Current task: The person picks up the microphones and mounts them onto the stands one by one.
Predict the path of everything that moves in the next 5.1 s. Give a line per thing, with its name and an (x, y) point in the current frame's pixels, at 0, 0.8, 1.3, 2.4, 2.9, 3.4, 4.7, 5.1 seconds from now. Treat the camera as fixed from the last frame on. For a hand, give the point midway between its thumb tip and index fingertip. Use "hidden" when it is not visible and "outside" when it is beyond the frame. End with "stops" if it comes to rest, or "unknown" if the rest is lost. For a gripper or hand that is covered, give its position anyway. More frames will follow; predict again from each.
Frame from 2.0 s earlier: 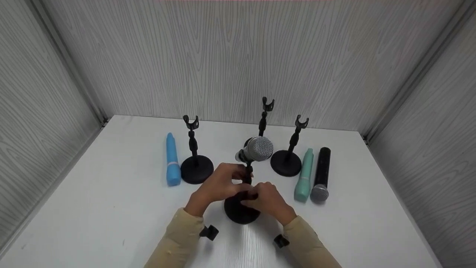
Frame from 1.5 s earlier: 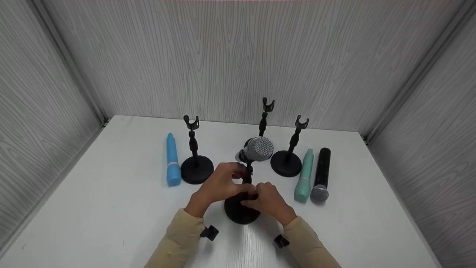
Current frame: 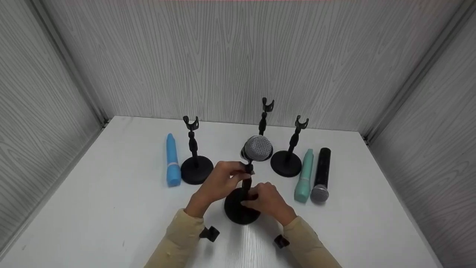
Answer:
left hand: (249, 172) (251, 162) stops
right hand: (244, 200) (245, 200) (243, 200) (240, 175) (244, 169) (244, 170) (240, 177) (240, 177)

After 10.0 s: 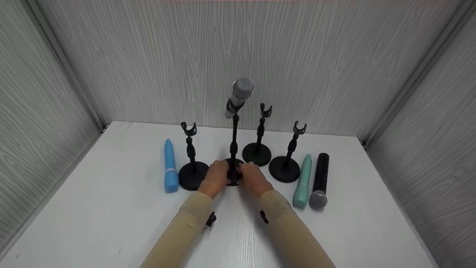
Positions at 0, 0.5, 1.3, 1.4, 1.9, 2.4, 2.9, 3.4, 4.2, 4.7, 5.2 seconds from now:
short black microphone stand: (192, 157) (192, 157) (192, 157) (190, 149) (192, 153) (197, 160) (206, 168) (217, 177) (233, 190) (238, 191) (238, 192)
left hand: (227, 172) (225, 165) (200, 171) (192, 168) (186, 159) (191, 165) (197, 177) (208, 187) (224, 197) (228, 199) (229, 199)
right hand: (238, 171) (234, 163) (212, 165) (208, 167) (201, 172) (205, 175) (209, 179) (217, 188) (234, 197) (239, 198) (236, 201)

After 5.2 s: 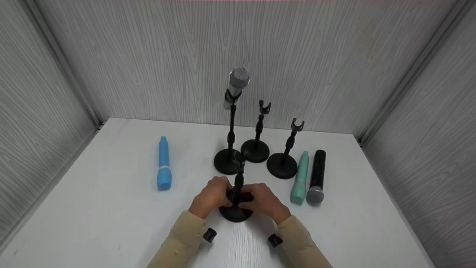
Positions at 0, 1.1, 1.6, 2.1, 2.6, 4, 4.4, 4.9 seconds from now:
blue microphone: (164, 165) (164, 165) (164, 165) (164, 165) (171, 163) (203, 165) (219, 160) (235, 150)
left hand: (228, 195) (227, 194) (202, 165) (169, 153) (165, 161) (188, 165) (197, 159) (214, 152)

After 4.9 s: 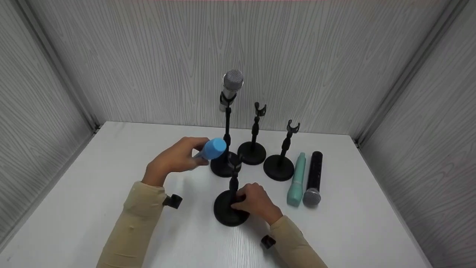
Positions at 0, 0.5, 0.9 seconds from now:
blue microphone: (210, 151) (227, 133) (239, 134)
left hand: (209, 155) (228, 133) (240, 132)

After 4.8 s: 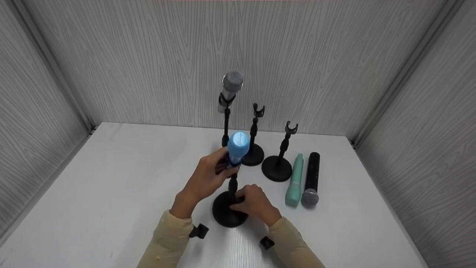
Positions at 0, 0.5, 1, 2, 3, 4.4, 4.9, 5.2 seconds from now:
left hand: (235, 158) (231, 160) (235, 181) stops

